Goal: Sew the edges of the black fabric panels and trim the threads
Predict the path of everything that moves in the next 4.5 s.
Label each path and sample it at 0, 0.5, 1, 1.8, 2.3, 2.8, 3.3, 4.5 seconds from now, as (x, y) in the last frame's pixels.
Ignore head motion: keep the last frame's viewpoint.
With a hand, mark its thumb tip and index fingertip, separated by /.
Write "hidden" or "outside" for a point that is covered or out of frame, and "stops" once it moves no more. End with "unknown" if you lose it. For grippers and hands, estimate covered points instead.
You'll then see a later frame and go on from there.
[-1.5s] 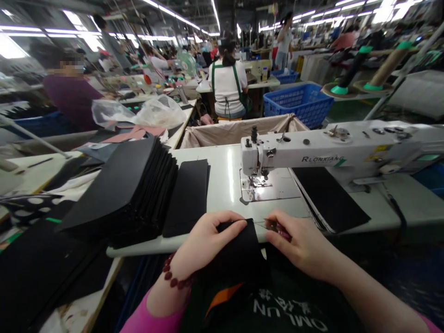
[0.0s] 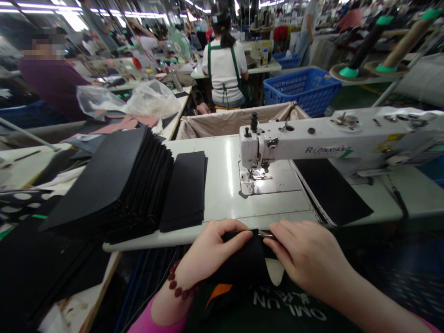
black fabric panel: (244, 261) (246, 264) (250, 262) (251, 261) (257, 251) (241, 229) (247, 224) (253, 228)
thread snips: (266, 234) (266, 237) (272, 239) (280, 230) (285, 226) hidden hidden (292, 224)
left hand: (251, 232)/(252, 243) (253, 234)/(254, 245) (257, 234)/(258, 245) (257, 231)/(255, 243) (258, 223)/(259, 233) (237, 199)/(235, 207) (243, 195)/(241, 203) (244, 192)/(242, 201)
right hand: (272, 241)/(275, 242) (272, 242)/(276, 245) (275, 244)/(278, 244) (298, 223)/(295, 232) (274, 228)/(276, 233) (312, 238)/(313, 246) unknown

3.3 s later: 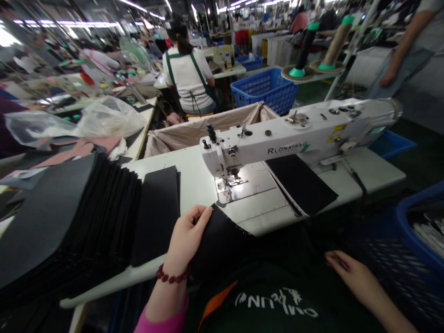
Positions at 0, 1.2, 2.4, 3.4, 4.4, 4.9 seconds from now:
black fabric panel: (221, 240) (224, 246) (218, 248) (220, 252) (226, 251) (231, 252)
thread snips: hidden (265, 230) (264, 227) (258, 229) (259, 223) (259, 216)
left hand: (213, 211)/(213, 219) (209, 210)/(210, 219) (203, 214)/(207, 222) (212, 218)/(215, 226) (220, 219)/(223, 227) (226, 222)/(229, 229)

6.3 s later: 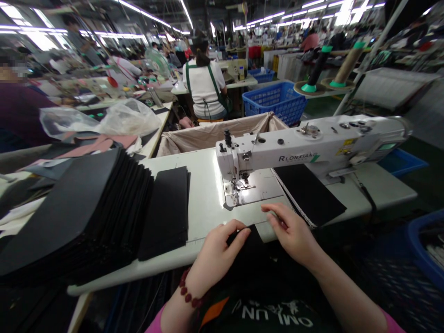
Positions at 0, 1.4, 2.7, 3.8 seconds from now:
black fabric panel: (248, 254) (201, 220) (199, 217) (194, 225)
thread snips: (277, 217) (253, 222) (209, 186) hidden
left hand: (247, 234)/(249, 239) (209, 202)/(210, 190) (185, 270)/(189, 243) (174, 281)/(186, 246)
right hand: (270, 218)/(263, 210) (251, 223)/(247, 224) (199, 192)/(203, 195) (201, 194)/(205, 197)

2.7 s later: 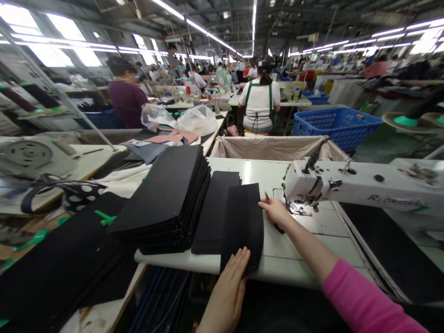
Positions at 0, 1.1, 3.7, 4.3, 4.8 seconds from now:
black fabric panel: (243, 225) (233, 232) (242, 217) stops
thread snips: (268, 199) hidden hidden hidden (329, 259)
left hand: (240, 280)/(250, 254) (225, 286)/(243, 254) unknown

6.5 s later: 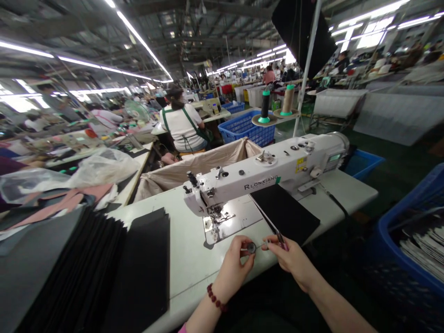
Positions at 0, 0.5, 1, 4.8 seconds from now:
thread snips: (282, 241) (292, 209) hidden hidden
empty metal bobbin: (264, 247) (284, 203) (284, 202) (262, 152)
left hand: (254, 252)/(254, 244) (257, 207)/(259, 206) (278, 153)/(273, 151) unknown
right hand: (269, 242)/(265, 239) (286, 200)/(282, 200) (288, 199)/(281, 197) (262, 156)/(265, 152)

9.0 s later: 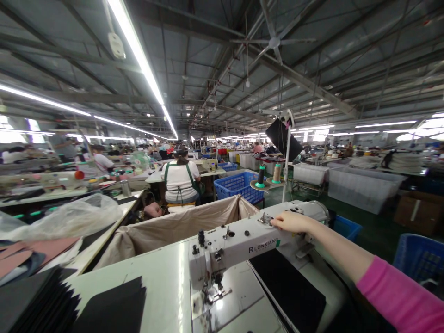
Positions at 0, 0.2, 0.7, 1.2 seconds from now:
right hand: (271, 221)/(282, 231) (267, 212)/(269, 216) (261, 214)/(266, 216) outside/(263, 314)

